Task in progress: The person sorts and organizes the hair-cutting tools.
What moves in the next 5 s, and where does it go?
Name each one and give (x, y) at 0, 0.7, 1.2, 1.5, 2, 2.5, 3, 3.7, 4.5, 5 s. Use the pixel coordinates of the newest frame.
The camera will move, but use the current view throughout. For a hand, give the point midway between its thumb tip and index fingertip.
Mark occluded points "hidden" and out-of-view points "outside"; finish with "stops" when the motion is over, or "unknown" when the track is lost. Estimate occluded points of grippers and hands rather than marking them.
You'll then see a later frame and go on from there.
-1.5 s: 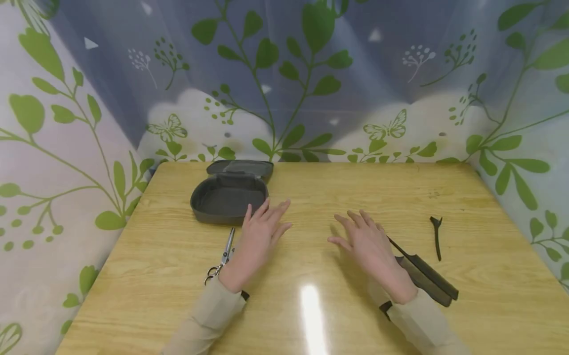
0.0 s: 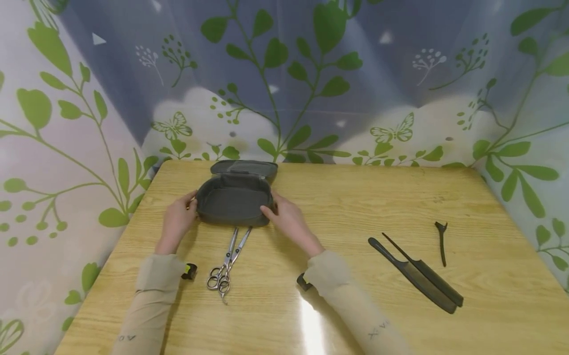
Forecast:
gray zippered tool case: (236, 195) (247, 195) (262, 195) (273, 195) (293, 196) (310, 197) (311, 198) (313, 205) (315, 218) (316, 228)
left hand: (201, 194) (214, 192) (230, 194) (241, 195) (261, 196) (277, 197) (277, 189) (280, 196) (281, 212) (280, 223)
right hand: (269, 196) (278, 196) (293, 196) (304, 196) (324, 198) (341, 200) (342, 189) (344, 198) (348, 213) (351, 224)

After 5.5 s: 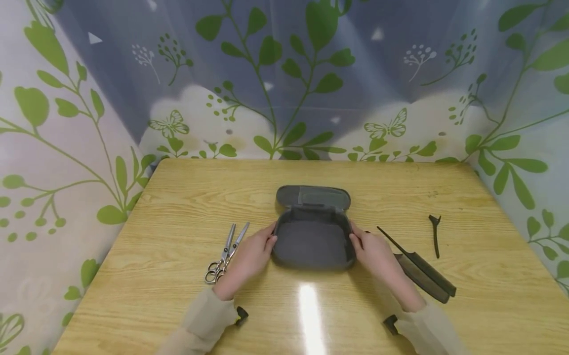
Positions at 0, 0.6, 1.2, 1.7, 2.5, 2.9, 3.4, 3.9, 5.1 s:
gray zippered tool case: (313, 230) (315, 243) (316, 249) stops
silver thinning scissors: (225, 253) (225, 253) (225, 253) (225, 253) (227, 248) (227, 249) (228, 247) (236, 234) (311, 241)
left hand: (277, 227) (278, 240) (278, 248) (273, 244) (229, 249) (230, 249) (231, 247) (239, 232) (308, 237)
right hand: (347, 225) (349, 238) (350, 246) (351, 245) (353, 244) (353, 243) (354, 243) (360, 229) (333, 224)

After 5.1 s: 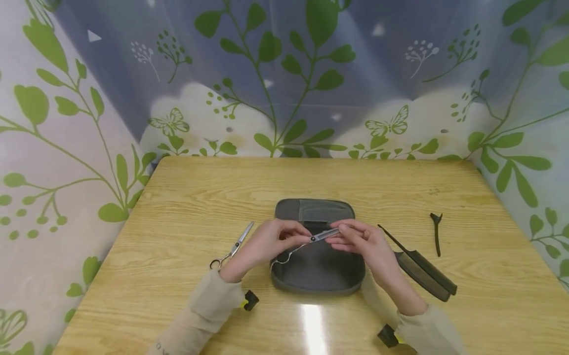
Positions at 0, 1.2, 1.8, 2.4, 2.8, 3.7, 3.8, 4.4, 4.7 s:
silver thinning scissors: (309, 241) (299, 223) (257, 209) (258, 215) (261, 216) (281, 216) (284, 216) stops
left hand: (308, 236) (276, 213) (237, 205) (237, 209) (242, 211) (268, 209) (270, 210) (275, 212) (278, 213)
right hand: (333, 222) (326, 220) (306, 209) (297, 214) (299, 213) (299, 211) (299, 211) (301, 209) (303, 207)

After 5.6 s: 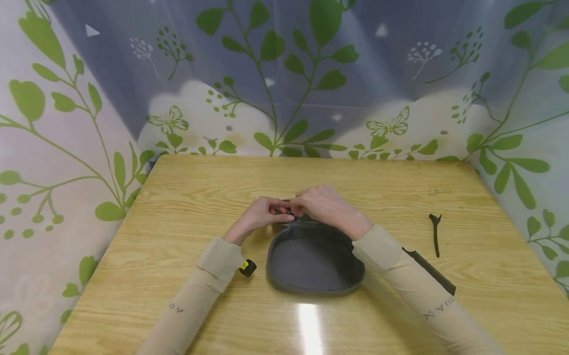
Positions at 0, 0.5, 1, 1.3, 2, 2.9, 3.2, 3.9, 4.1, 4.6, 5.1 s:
silver cutting scissors: (232, 252) (232, 252) (232, 252) (232, 252) (232, 251) (231, 245) (223, 244) (248, 215) (281, 215) (308, 229) (315, 216)
left hand: (293, 211) (287, 205) (241, 207) (220, 231) (235, 252) (232, 251) (227, 246) (253, 216) (277, 218) (303, 229) (292, 200)
right hand: (298, 212) (302, 215) (323, 216) (333, 216) (338, 222) (339, 222) (339, 222) (341, 207) (336, 201) (330, 217) (340, 207)

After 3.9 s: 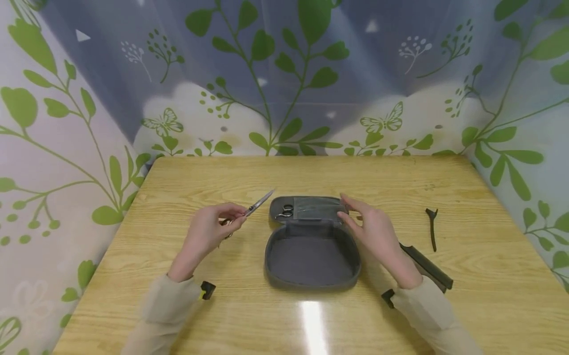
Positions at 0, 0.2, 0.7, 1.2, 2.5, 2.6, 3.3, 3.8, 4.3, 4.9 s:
silver cutting scissors: (244, 215) (276, 214) (303, 227) (310, 214) (265, 194) (258, 194) (258, 201) (262, 202) (276, 202) (282, 201)
left hand: (249, 215) (272, 217) (298, 228) (287, 198) (246, 192) (241, 190) (240, 196) (245, 195) (259, 195) (267, 197)
right hand: (336, 204) (331, 199) (325, 214) (335, 204) (310, 184) (304, 186) (293, 201) (294, 200) (294, 198) (294, 195)

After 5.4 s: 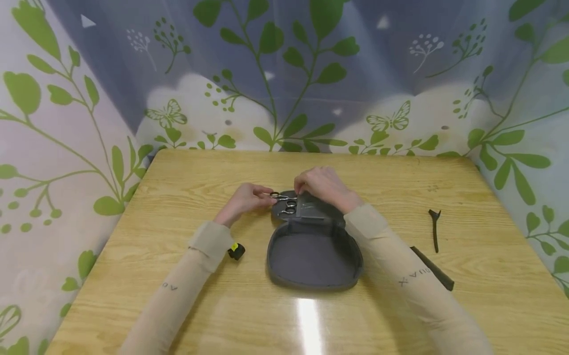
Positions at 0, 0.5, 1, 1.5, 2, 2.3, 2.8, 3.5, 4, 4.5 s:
left hand: (275, 195) (279, 196) (284, 195) (285, 192) (285, 195) (285, 196) (282, 197) (279, 203) (278, 209) (279, 211)
right hand: (297, 191) (296, 192) (296, 192) (296, 192) (296, 195) (297, 195) (305, 196) (386, 192) (427, 221) (427, 227)

